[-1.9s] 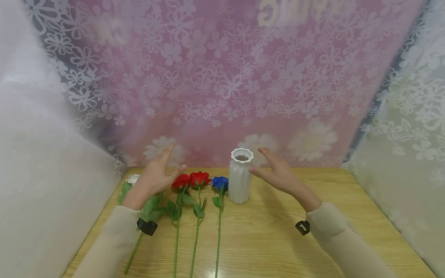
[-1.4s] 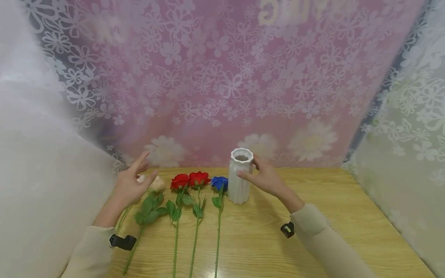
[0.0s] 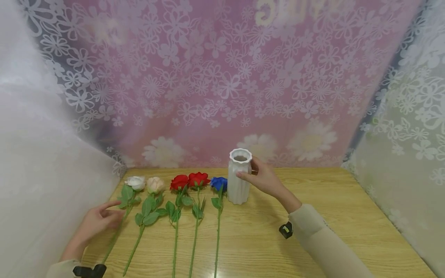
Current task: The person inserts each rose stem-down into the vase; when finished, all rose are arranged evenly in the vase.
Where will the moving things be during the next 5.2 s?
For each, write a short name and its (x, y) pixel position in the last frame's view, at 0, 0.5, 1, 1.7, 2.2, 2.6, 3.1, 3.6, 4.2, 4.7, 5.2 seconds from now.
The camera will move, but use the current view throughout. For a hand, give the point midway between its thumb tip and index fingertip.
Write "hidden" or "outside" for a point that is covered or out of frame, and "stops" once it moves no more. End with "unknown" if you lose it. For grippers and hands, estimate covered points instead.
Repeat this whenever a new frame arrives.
white rose: (127, 208) (129, 211) (127, 212) (120, 188) (133, 175) (143, 161) (143, 147) (144, 144) (159, 133) (171, 132) (190, 129)
left hand: (128, 206) (128, 215) (131, 218) (130, 197) (142, 183) (155, 174) (162, 158) (167, 151) (182, 138) (193, 137) (209, 135)

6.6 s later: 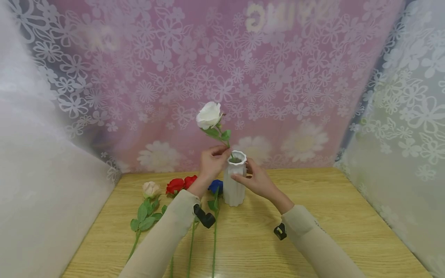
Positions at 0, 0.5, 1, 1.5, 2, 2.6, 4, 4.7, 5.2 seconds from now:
left hand: (236, 149) (238, 150) (235, 150) (236, 152) (229, 158) (186, 168) (141, 218) (149, 224) (145, 220)

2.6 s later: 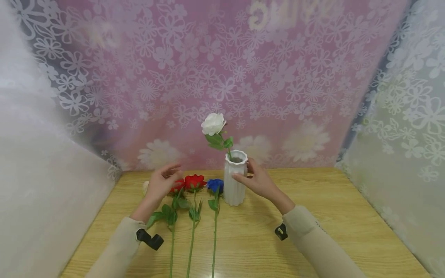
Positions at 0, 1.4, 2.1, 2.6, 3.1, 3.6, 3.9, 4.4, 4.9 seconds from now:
peach rose: (147, 193) (147, 193) (143, 222) (140, 219) (139, 198) (147, 178) (156, 163) (165, 150) (175, 137)
left hand: (187, 167) (142, 217) (149, 222) (145, 219) (148, 199) (158, 180) (165, 170) (177, 153) (186, 139)

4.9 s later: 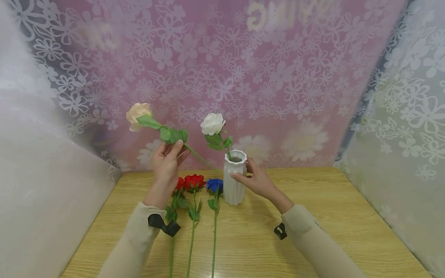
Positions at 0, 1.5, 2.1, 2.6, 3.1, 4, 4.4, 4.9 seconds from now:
peach rose: (174, 137) (222, 141) (227, 146) (228, 149) (231, 151) stops
left hand: (186, 139) (230, 148) (234, 154) (230, 150) (232, 151) (238, 153) (239, 154) (218, 158)

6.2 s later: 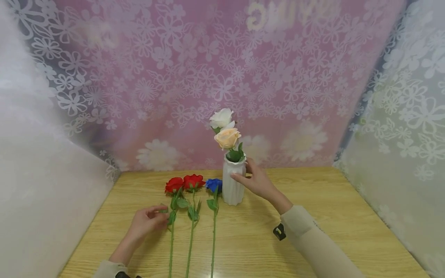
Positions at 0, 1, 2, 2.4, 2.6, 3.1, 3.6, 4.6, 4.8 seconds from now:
red rose: (173, 218) (168, 218) (161, 197) (154, 174) (153, 166) (151, 147) (154, 141) (180, 135) (183, 133)
left hand: (174, 211) (174, 220) (164, 192) (163, 176) (163, 167) (165, 148) (168, 143) (195, 137) (196, 135)

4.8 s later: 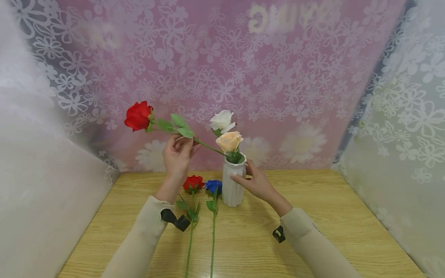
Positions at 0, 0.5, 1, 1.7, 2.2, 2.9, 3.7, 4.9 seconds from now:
red rose: (184, 134) (196, 129) (213, 138) (221, 142) (221, 143) (225, 146) stops
left hand: (197, 135) (209, 134) (225, 145) (232, 152) (232, 150) (234, 153) (233, 156) (197, 188)

